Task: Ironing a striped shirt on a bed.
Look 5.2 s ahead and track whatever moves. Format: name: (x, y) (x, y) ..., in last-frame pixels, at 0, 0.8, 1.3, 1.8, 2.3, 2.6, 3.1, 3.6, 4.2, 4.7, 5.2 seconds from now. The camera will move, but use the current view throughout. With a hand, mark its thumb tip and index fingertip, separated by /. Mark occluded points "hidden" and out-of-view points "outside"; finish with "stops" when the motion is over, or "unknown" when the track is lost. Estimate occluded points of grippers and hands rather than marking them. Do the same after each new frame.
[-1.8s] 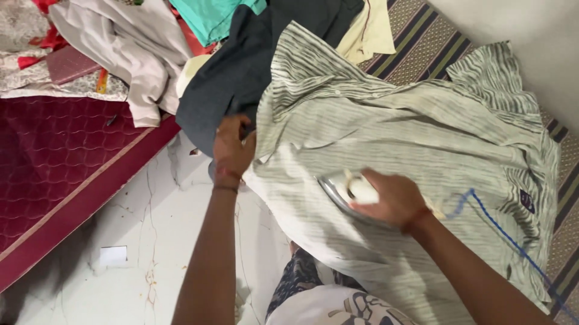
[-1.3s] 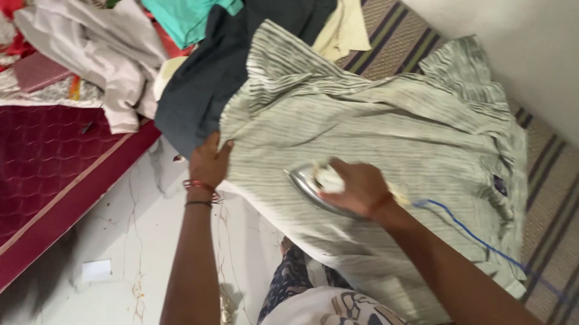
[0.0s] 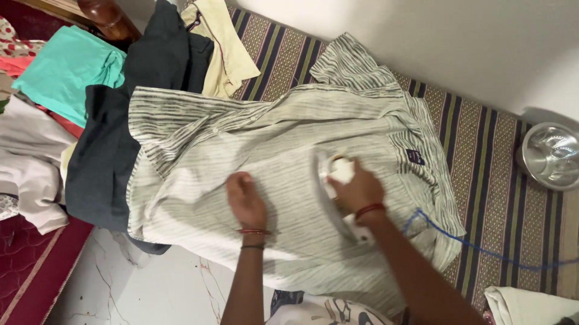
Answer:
white and chrome iron with blue cord: (340, 191) (322, 215) (382, 183) (271, 224) (369, 194) (398, 183) (308, 242) (368, 170) (318, 236) (359, 171) (311, 248)
left hand: (252, 177)/(253, 175) (277, 187)/(272, 166) (273, 184)/(269, 165) (184, 248)/(166, 243) (210, 277)/(191, 269) (207, 301)/(192, 295) (301, 242)/(285, 225) (268, 252)/(257, 241) (272, 231)/(262, 221) (244, 305)/(237, 293) (265, 235)/(257, 222)
right hand: (325, 181)/(352, 160) (309, 209)/(330, 187) (363, 168)/(389, 157) (254, 239)/(260, 208) (350, 200)/(372, 171) (384, 188)/(401, 170) (288, 250)/(295, 223) (354, 176)/(370, 148) (310, 266)/(302, 227) (344, 185)/(354, 153) (301, 278)/(291, 241)

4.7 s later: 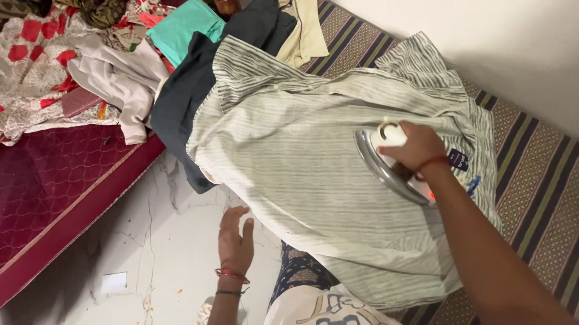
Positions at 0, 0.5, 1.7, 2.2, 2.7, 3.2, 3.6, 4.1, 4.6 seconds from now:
white and chrome iron with blue cord: (398, 162) (325, 210) (570, 171) (567, 201) (575, 210) (575, 210) (575, 210) (575, 210) (548, 185)
grey and white striped shirt: (339, 167) (339, 167) (339, 167) (339, 167) (339, 167) (331, 171) (359, 193) (379, 182) (367, 187)
left hand: (250, 218)/(248, 209) (288, 163)/(286, 153) (333, 175)/(328, 151) (333, 175)/(329, 150) (335, 213)/(329, 182) (314, 249)/(322, 243) (359, 275)/(355, 269) (309, 161)/(304, 153) (254, 154)/(219, 150)
right hand: (375, 154)/(395, 133) (305, 214)/(309, 182) outside (570, 209)/outside (547, 238)/outside (440, 248)/(442, 246) (483, 285)/(488, 278) (575, 228)/outside (548, 210)/(559, 195)

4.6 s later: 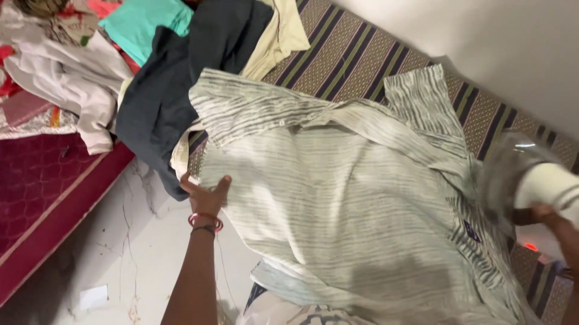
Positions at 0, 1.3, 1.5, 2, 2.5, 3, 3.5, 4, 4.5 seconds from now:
white and chrome iron with blue cord: (534, 191) (333, 242) (311, 216) (311, 242) (269, 197) (294, 201) (303, 226) (310, 173) (320, 174)
grey and white striped shirt: (353, 203) (344, 200) (337, 206) (313, 193) (313, 196) (320, 205) (324, 193) (325, 199) (326, 198)
left hand: (228, 176)/(189, 172) (193, 186)/(188, 192) (179, 174)/(177, 179) (174, 165)/(166, 176) (177, 164)/(168, 177) (184, 163)/(181, 163) (205, 147)/(188, 127) (193, 119)/(192, 114) (196, 117)/(192, 116)
right hand: (535, 221)/(546, 205) (311, 244)/(336, 233) (286, 211)/(313, 203) (286, 247)/(309, 225) (242, 202)/(260, 179) (266, 200)/(291, 189) (272, 222)/(298, 201) (287, 157)/(310, 158) (299, 154)/(321, 159)

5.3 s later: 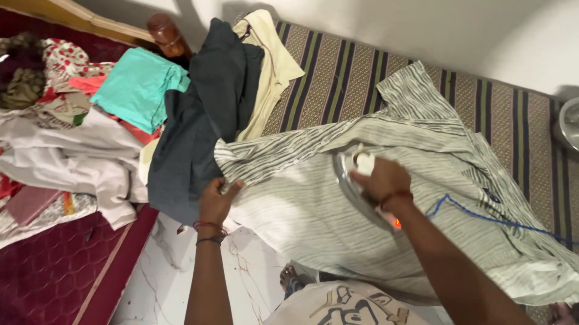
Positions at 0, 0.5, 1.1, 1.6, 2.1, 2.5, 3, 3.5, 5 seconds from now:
white and chrome iron with blue cord: (367, 186) (338, 225) (395, 229) (436, 236) (447, 214) (432, 171) (420, 215) (415, 174) (381, 159)
grey and white striped shirt: (385, 208) (384, 202) (411, 199) (390, 199) (394, 200) (394, 195) (395, 195) (395, 203) (382, 203)
left hand: (241, 181)/(229, 181) (224, 202)/(225, 209) (258, 148)/(250, 137) (404, 148)/(408, 97) (395, 110)/(398, 103) (386, 133)/(396, 98) (379, 111)/(390, 91) (378, 110)/(384, 93) (345, 122)/(338, 114)
right hand: (350, 175)/(367, 171) (319, 235)/(330, 215) (371, 236)/(381, 214) (410, 236)/(433, 227) (422, 206)/(446, 200) (407, 162)/(425, 159) (396, 209)/(418, 202) (393, 167)/(410, 164) (366, 146)/(384, 141)

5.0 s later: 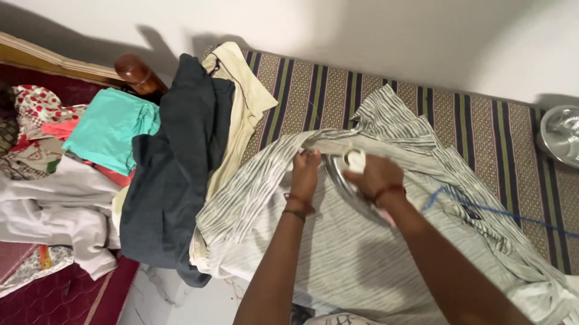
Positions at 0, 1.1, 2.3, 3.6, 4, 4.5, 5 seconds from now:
white and chrome iron with blue cord: (360, 185) (384, 230) (399, 185) (435, 152) (420, 193) (449, 161) (447, 186)
grey and white striped shirt: (366, 230) (375, 198) (428, 180) (427, 191) (421, 187) (413, 190) (416, 185)
left hand: (319, 151)/(311, 141) (385, 129)/(393, 111) (402, 72)/(405, 63) (453, 92)/(467, 75) (441, 84)/(446, 79) (446, 73)/(448, 76) (447, 76)/(446, 75)
right hand: (343, 173)/(360, 166) (369, 219)/(382, 211) (392, 164)/(416, 159) (440, 124)/(458, 133) (421, 164)/(443, 175) (456, 133)/(475, 146) (452, 159)/(468, 170)

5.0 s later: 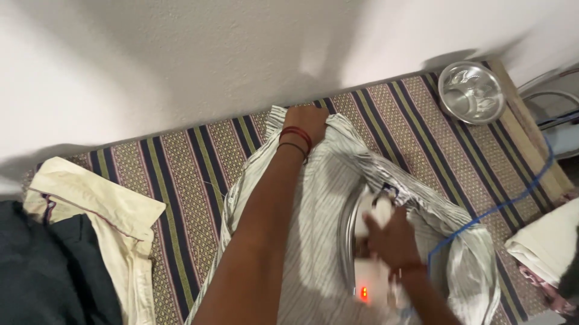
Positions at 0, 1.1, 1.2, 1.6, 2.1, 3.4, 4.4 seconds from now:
white and chrome iron with blue cord: (376, 246) (358, 172) (363, 193) (364, 218) (357, 221) (321, 196) (332, 276)
grey and white striped shirt: (348, 248) (351, 242) (354, 246) (337, 247) (337, 241) (337, 248) (332, 251)
left hand: (322, 123)/(321, 120) (324, 146)/(312, 102) (318, 142)/(286, 105) (290, 179)/(247, 155) (274, 168)/(268, 159) (247, 161)/(247, 149) (263, 173)/(251, 145)
right hand: (367, 215)/(386, 214) (346, 149)/(372, 139) (349, 170)/(374, 162) (354, 192)/(381, 184) (342, 199)/(367, 188) (303, 181)/(322, 161) (314, 261)/(333, 234)

